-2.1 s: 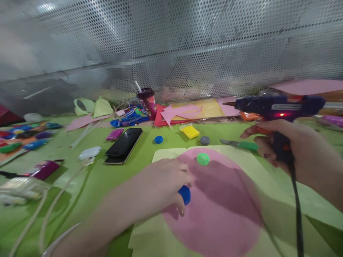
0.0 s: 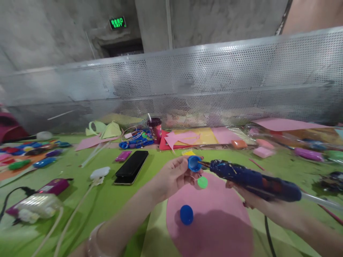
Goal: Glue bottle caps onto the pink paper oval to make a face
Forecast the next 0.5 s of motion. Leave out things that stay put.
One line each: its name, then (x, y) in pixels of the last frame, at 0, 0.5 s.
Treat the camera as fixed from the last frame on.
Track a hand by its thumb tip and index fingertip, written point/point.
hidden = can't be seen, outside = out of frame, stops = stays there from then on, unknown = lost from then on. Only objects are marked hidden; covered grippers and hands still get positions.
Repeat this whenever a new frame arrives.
right hand: (230, 182)/(230, 186) (233, 188)/(237, 193)

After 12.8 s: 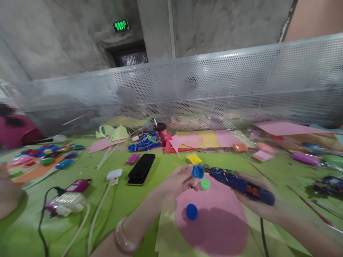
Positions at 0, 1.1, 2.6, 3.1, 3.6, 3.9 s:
dark blue hot glue gun: (241, 185) (239, 192) (289, 165) (287, 165) (288, 172) (288, 173)
blue bottle cap: (198, 171) (194, 166) hidden hidden (227, 217) (225, 214)
left hand: (194, 166)/(193, 177) (190, 160)/(186, 173) unknown
right hand: (235, 186)/(236, 190) (232, 196)/(233, 198) (291, 182)/(292, 186) (287, 183)/(290, 188) (288, 186)/(286, 192) (285, 189)/(285, 194)

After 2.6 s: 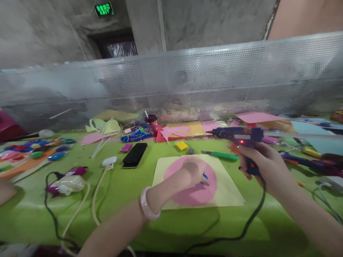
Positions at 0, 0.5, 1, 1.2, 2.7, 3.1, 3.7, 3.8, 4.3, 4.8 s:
dark blue hot glue gun: (240, 136) (239, 137) (240, 142) (240, 143) (74, 129) (71, 141) (66, 163) stops
right hand: (235, 145)/(239, 149) (234, 146)/(238, 151) (236, 149)/(237, 155) (234, 152)/(237, 157) (167, 192)/(164, 177) (197, 213)/(186, 184) (224, 211)/(213, 200) (225, 212)/(214, 201) outside/(155, 246) outside

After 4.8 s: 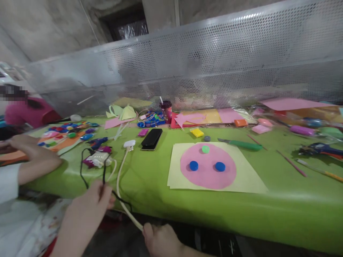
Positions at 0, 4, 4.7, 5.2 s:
green utility knife: (242, 144) (235, 142) (234, 141) (234, 134)
white plug with cream cable: (129, 144) (134, 132) stops
right hand: (145, 238)/(144, 235) (232, 144)/(233, 144) (234, 143)/(234, 143) (233, 137)/(233, 135)

